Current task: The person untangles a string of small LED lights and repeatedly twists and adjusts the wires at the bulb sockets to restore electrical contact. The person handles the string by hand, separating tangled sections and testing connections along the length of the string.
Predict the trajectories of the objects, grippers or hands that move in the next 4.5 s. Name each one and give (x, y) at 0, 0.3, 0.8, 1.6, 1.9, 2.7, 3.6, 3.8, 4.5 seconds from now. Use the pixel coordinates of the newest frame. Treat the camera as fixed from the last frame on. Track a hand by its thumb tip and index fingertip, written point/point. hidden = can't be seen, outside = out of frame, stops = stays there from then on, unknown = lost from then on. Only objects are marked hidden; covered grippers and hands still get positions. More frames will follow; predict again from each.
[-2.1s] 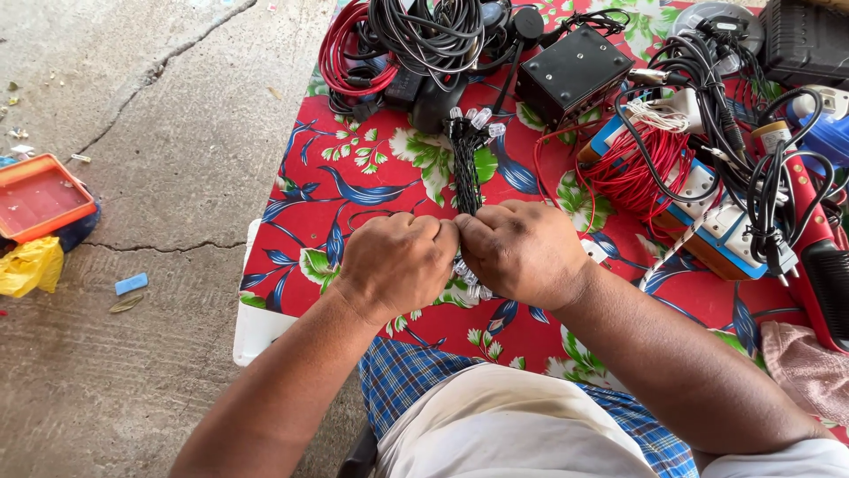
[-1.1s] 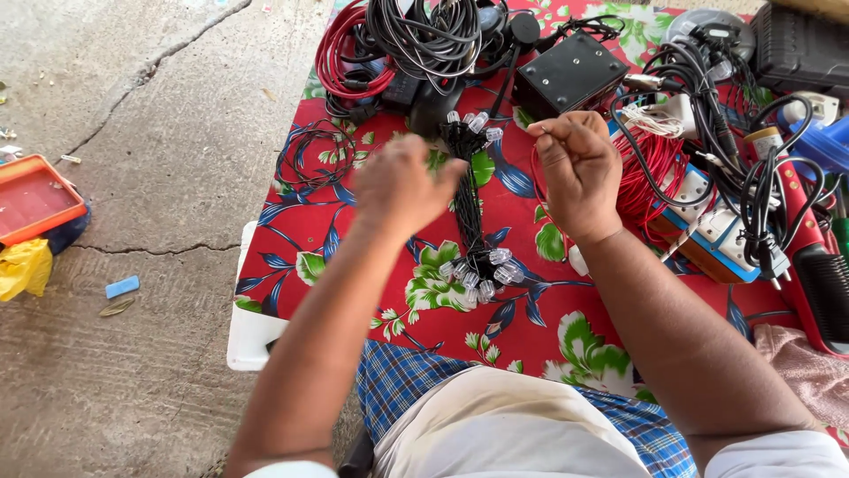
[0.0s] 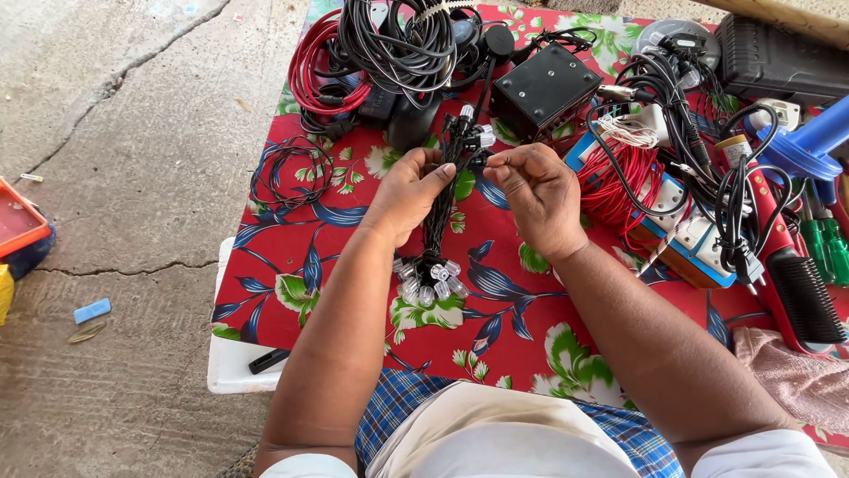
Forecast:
large bundle of black-wired LED string lights: (439, 210) (449, 220) (447, 219) (449, 225) (449, 237) (449, 249) (461, 249) (466, 246) (464, 242)
short piece of thin black tie wire: (474, 162) (463, 168) (445, 177) (476, 171) (474, 175) (475, 189) (481, 192) (479, 192) (477, 183)
left hand: (452, 165)/(453, 160) (446, 182)/(455, 168) (424, 177)/(422, 168) (457, 169)/(459, 167) (465, 177)/(465, 174) (474, 178)/(471, 186) (471, 192)/(469, 171) (470, 199)/(474, 162) (469, 185)/(467, 176)
right hand: (501, 168)/(494, 166) (486, 187)/(486, 176) (485, 188)/(485, 179) (499, 175)/(495, 167) (485, 187)/(486, 181) (476, 200)/(486, 181) (482, 198)/(486, 179) (488, 193)/(488, 174) (491, 187)/(489, 182)

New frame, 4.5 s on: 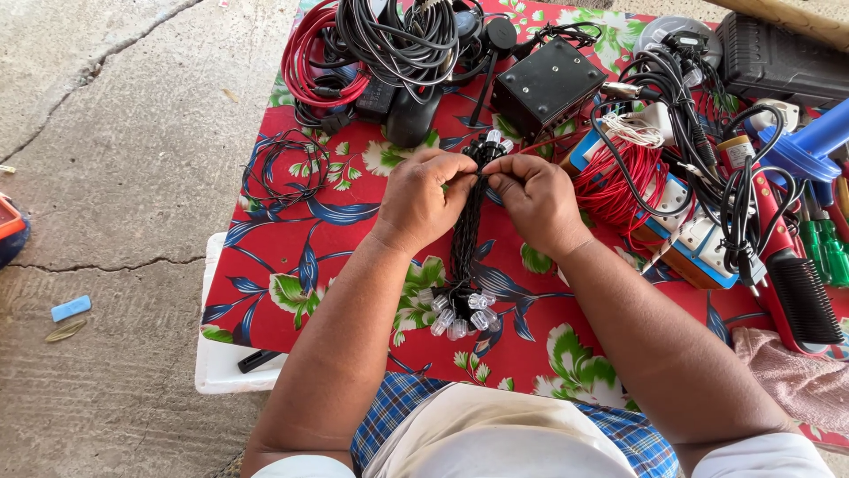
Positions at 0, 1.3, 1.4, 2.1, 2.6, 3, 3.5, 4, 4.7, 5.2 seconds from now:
large bundle of black-wired LED string lights: (466, 235) (454, 195) (460, 195) (468, 188) (495, 193) (506, 193) (512, 208) (514, 213) (496, 214) (497, 222)
short piece of thin black tie wire: (479, 174) (472, 149) (479, 150) (468, 142) hidden hidden hidden hidden hidden (497, 179)
left hand: (471, 176)/(469, 166) (434, 139)/(421, 150) (440, 143)/(430, 154) (465, 163)/(446, 142) (489, 180)/(476, 177) (499, 188)/(507, 171) (514, 205)/(503, 209) (522, 212)/(511, 212) (492, 174)/(486, 171) (496, 180)/(484, 174)
right hand: (492, 178)/(490, 173) (508, 161)/(510, 157) (513, 160)/(516, 156) (507, 171)/(525, 159) (506, 174)/(491, 173) (519, 167)/(490, 168) (536, 163)/(513, 169) (535, 159)/(516, 161) (512, 183)/(486, 158) (528, 162)/(513, 176)

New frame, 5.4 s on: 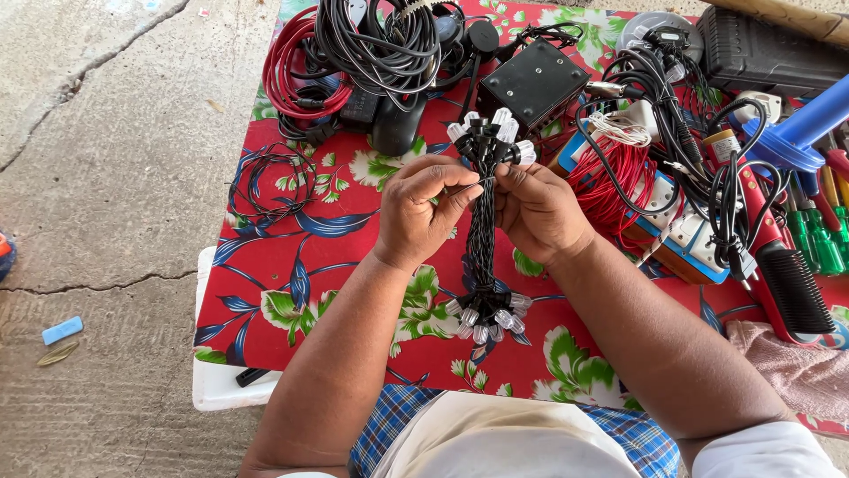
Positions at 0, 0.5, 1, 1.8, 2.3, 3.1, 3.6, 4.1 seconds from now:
large bundle of black-wired LED string lights: (482, 223) (477, 222) (476, 221) (475, 229) (470, 239) (470, 246) (476, 244) (478, 246)
short piece of thin black tie wire: (486, 179) (475, 175) (474, 175) (469, 180) (468, 185) (465, 192) hidden hidden
left hand: (482, 185)/(472, 178) (471, 174)/(461, 176) (470, 173)/(462, 175) (463, 173)/(460, 172) (462, 179)/(466, 176) (466, 172)/(452, 172) (462, 195)/(459, 166) (468, 197)/(465, 179)
right hand: (507, 166)/(493, 178) (500, 165)/(491, 174) (494, 162)/(490, 169) (473, 185)/(483, 181) (473, 194)/(474, 189) (473, 203)/(479, 184) (481, 190)/(477, 172) (481, 187)/(472, 175)

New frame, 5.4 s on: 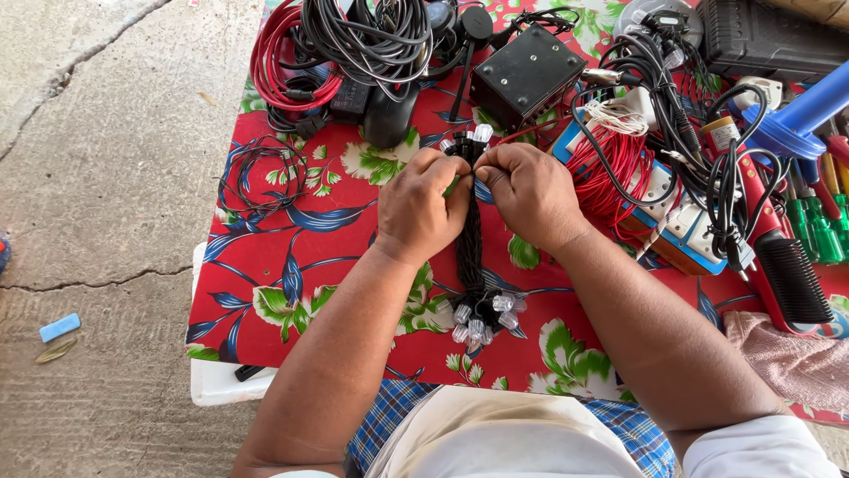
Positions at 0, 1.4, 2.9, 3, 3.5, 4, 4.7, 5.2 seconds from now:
large bundle of black-wired LED string lights: (470, 236) (455, 231) (453, 231) (453, 230) (454, 234) (448, 235) (358, 161) outside
short piece of thin black tie wire: (474, 173) (447, 177) (454, 179) (454, 178) hidden hidden hidden hidden
left hand: (468, 179)/(462, 170) (413, 176)/(405, 178) (439, 180)/(441, 176) (439, 179)/(441, 176) (435, 183)/(440, 179) (458, 204)/(418, 200) (364, 162)/(349, 163) outside
right hand: (482, 171)/(482, 168) (472, 180)/(479, 181) (465, 185)/(467, 176) (464, 185)/(468, 178) (471, 190)/(479, 186) (472, 182)/(473, 173) (486, 180)/(488, 174) (483, 187)/(482, 182)

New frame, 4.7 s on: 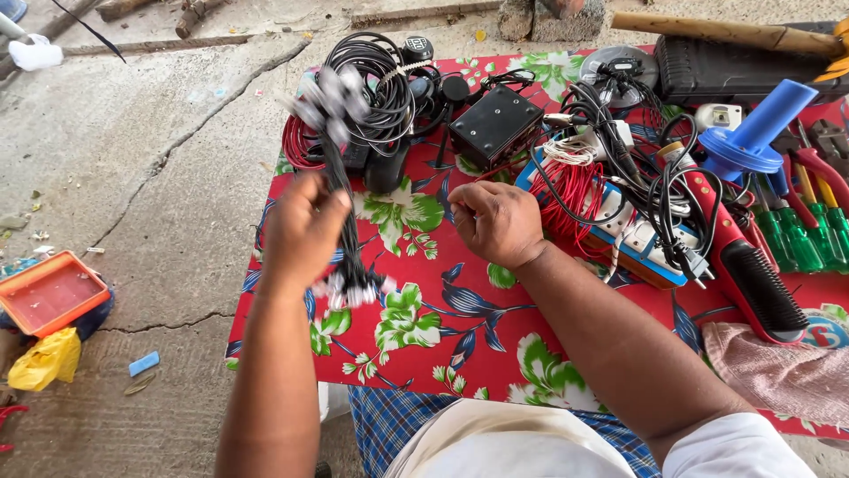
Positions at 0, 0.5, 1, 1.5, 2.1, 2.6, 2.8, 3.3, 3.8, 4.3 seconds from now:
large bundle of black-wired LED string lights: (341, 193) (408, 40) (428, 74) (433, 76) (442, 100) stops
small bundle of black-wired LED string lights: (624, 84) (624, 84) (624, 84) (624, 84) (624, 84) (624, 84) (624, 84) (624, 84) (635, 92) (658, 56)
left hand: (346, 193)/(337, 195) (418, 38)/(387, 9) (416, 50)/(411, 56) (425, 147)/(435, 115) (563, 371)/(548, 362) (560, 281)/(545, 279) (425, 163)/(404, 191) (446, 179)/(426, 192) (438, 168)/(423, 196) (436, 165)/(421, 195)
right hand: (456, 206)/(456, 201) (453, 212)/(452, 208) (453, 207)/(453, 203) (454, 213)/(452, 206) (449, 219)/(448, 213) (442, 226)/(440, 219) (444, 223)/(448, 222) (505, 197)/(495, 195) (651, 117)/(674, 99) (669, 76)/(675, 71)

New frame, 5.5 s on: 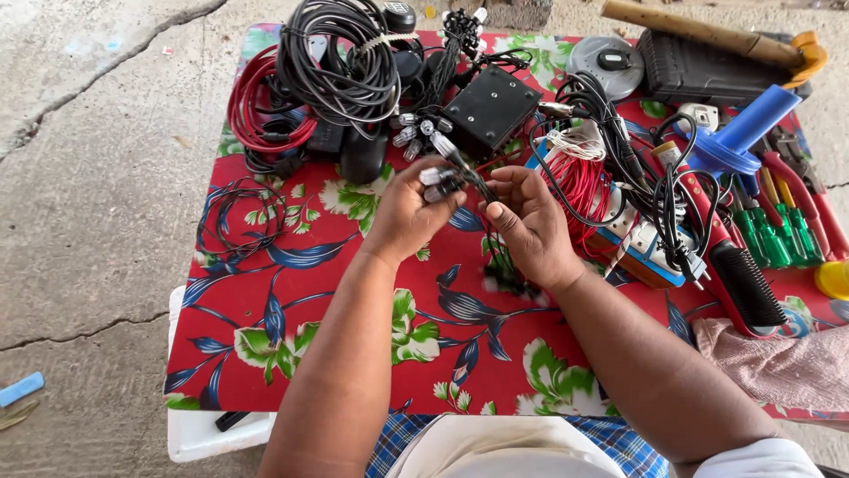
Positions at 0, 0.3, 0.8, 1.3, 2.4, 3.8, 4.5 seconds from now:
small bundle of black-wired LED string lights: (480, 206) (494, 240) (488, 240) (482, 253) (454, 254) (466, 246) (470, 246)
left hand: (464, 195)/(464, 174) (468, 202)/(467, 172) (484, 218)/(481, 181) (459, 189)/(456, 184) (465, 185)/(447, 164) (458, 201)/(468, 180) (450, 218)/(456, 205)
right hand: (489, 208)/(495, 178) (478, 213)/(486, 192) (478, 210)/(486, 186) (465, 235)/(481, 201) (476, 217)/(487, 192) (488, 203)/(488, 181) (491, 204)/(504, 184)

